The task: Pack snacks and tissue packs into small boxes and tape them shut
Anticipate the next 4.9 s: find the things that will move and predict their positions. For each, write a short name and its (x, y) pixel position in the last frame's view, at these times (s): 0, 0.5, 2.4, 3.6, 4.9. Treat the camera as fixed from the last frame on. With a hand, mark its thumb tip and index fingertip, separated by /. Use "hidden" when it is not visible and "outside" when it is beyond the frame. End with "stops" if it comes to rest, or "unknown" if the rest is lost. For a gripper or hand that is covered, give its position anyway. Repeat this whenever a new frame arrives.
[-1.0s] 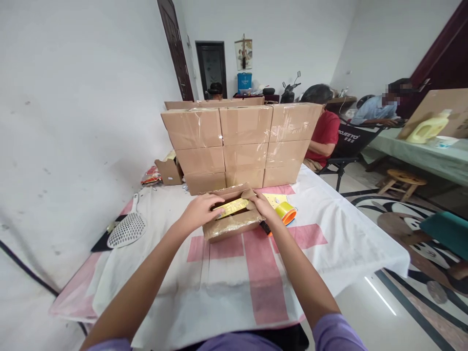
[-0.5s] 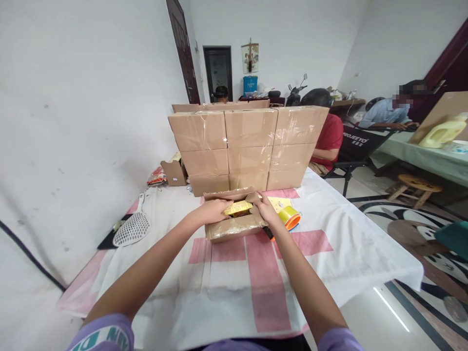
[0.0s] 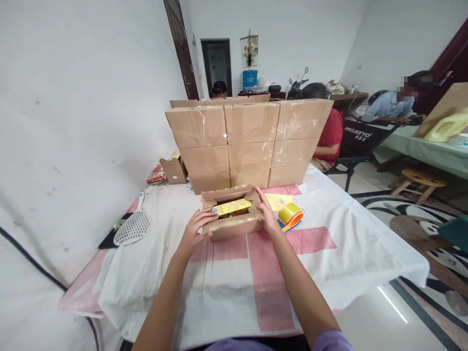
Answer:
orange and blue tape dispenser with yellow roll: (290, 217) (290, 217) (278, 231) (284, 229) (284, 233)
strip of clear tape: hidden hidden hidden (272, 252) (263, 265)
left hand: (213, 233)/(217, 219) (221, 213)/(228, 201) (272, 242)/(270, 235) (277, 256)/(267, 258) (266, 262)/(264, 254)
right hand: (257, 204)/(255, 187) (259, 202)/(252, 198) unknown

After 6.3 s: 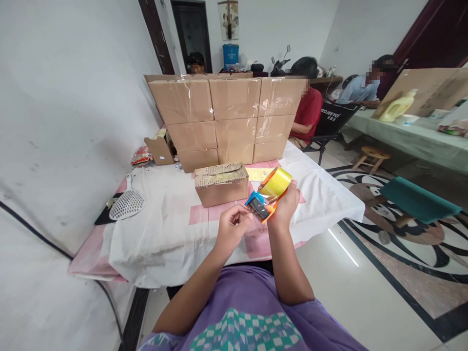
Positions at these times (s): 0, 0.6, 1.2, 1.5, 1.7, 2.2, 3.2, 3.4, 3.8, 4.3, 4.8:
orange and blue tape dispenser with yellow roll: (268, 194) (271, 197) (270, 199) (272, 197) (272, 198) (270, 185) stops
strip of clear tape: (247, 215) (249, 219) (252, 221) (253, 221) (254, 225) (242, 215) (207, 184) (208, 178) (216, 176) hidden hidden
left hand: (251, 216)/(248, 220) (253, 220)/(250, 224) (256, 223)/(252, 224) (258, 224)/(253, 223) (257, 222)/(253, 223) (244, 208)/(244, 206) (197, 194)/(193, 189) (206, 189)/(204, 178) (210, 193)/(209, 182) (207, 195)/(205, 181) (205, 196)/(199, 184)
right hand: (294, 179)/(276, 180) (297, 181)/(281, 183) (297, 181)/(278, 184) (299, 181)/(280, 183) (299, 181)/(280, 183) (278, 172)/(272, 180) (213, 168)/(215, 175) (205, 168)/(208, 173) (218, 163)/(224, 154) (239, 184)/(240, 176) (233, 200)/(244, 176)

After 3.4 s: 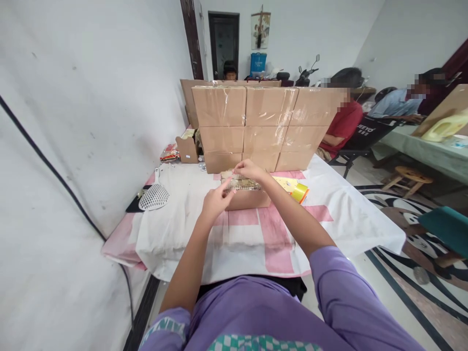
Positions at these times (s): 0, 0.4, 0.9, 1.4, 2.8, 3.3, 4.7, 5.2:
small cardboard box with worn flaps: (245, 191) (244, 190) (249, 191) (246, 194) (327, 166) stops
small cardboard box with tape-covered flaps: (187, 148) (187, 148) (187, 148) (187, 148) (187, 148) (187, 148) (174, 160) (233, 190)
red and white snack bag: (170, 152) (170, 152) (170, 152) (170, 152) (170, 152) (170, 152) (149, 155) (221, 170)
left hand: (233, 194)/(231, 182) (235, 198)/(234, 187) (231, 200)/(230, 185) (229, 200)/(223, 187) (225, 193)/(225, 196) (176, 160)/(170, 153) (144, 167)/(146, 169) (206, 176)/(210, 178)
right hand: (233, 172)/(235, 178) (244, 169)/(251, 160) (265, 193)/(265, 184) (256, 208)/(268, 184) (313, 176)/(321, 173) (200, 172)/(199, 169) (175, 186)/(175, 170) (228, 217)/(221, 204)

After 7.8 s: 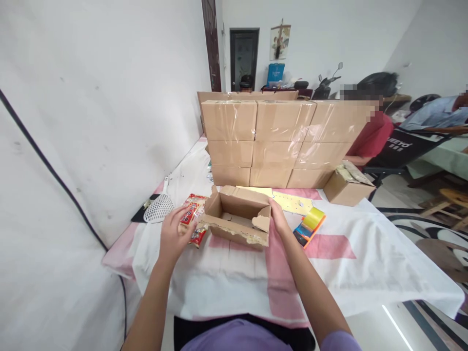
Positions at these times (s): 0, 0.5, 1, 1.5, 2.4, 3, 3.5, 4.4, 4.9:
small cardboard box with tape-covered flaps: (235, 217) (235, 215) (236, 215) (239, 214) (246, 212) (248, 211) (247, 217) (241, 218) (245, 216)
red and white snack bag: (192, 217) (193, 214) (193, 216) (194, 215) (195, 214) (227, 209) (266, 203) (267, 204) (287, 200)
right hand: (270, 198)/(261, 200) (263, 215)/(256, 217) (255, 230)/(263, 229) (261, 236)/(273, 230) (276, 250)/(273, 244) (294, 222)/(287, 224) (296, 218)/(287, 220) stops

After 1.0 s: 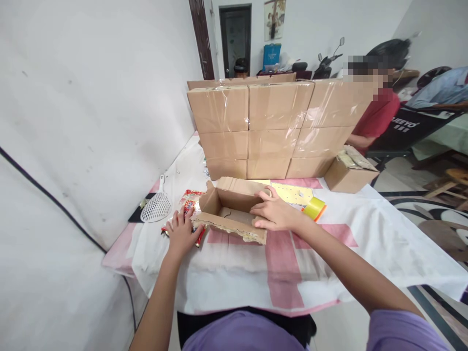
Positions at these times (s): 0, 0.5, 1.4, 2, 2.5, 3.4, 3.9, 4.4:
small cardboard box with tape-covered flaps: (233, 211) (236, 209) (243, 207) (245, 205) (244, 211) (238, 214) (241, 211) (244, 211)
red and white snack bag: (187, 214) (188, 214) (189, 213) (220, 206) (260, 198) (262, 199) (282, 194) (247, 192)
right hand: (252, 225)/(261, 223) (259, 231)/(271, 224) (275, 244)/(271, 238) (293, 215)/(285, 218) (295, 210)/(286, 212) (295, 211)/(285, 214) stops

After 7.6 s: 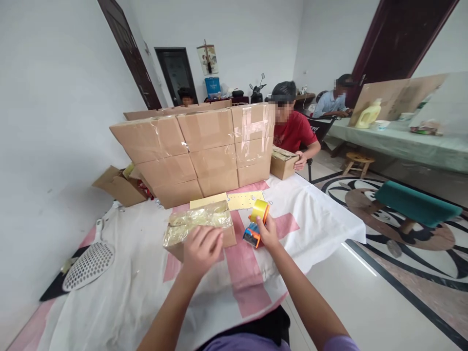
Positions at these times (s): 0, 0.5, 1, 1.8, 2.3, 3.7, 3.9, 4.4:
orange and blue tape dispenser with yellow roll: (256, 223) (257, 225) (255, 225) (257, 226) (256, 227) (252, 221) (252, 221) (245, 227)
left hand: (223, 237)/(226, 231) (256, 239)/(253, 228) (254, 238)/(251, 230) (255, 239)/(253, 234) (257, 234)/(259, 241) (242, 257)/(240, 273) (236, 257)/(232, 276) (229, 262)/(228, 281)
right hand: (258, 216)/(254, 216) (263, 216)/(255, 218) (262, 216)/(255, 218) (265, 216)/(256, 221) (265, 219)/(260, 231) (265, 210)/(256, 220) (260, 211)/(257, 224) (256, 216)/(249, 228)

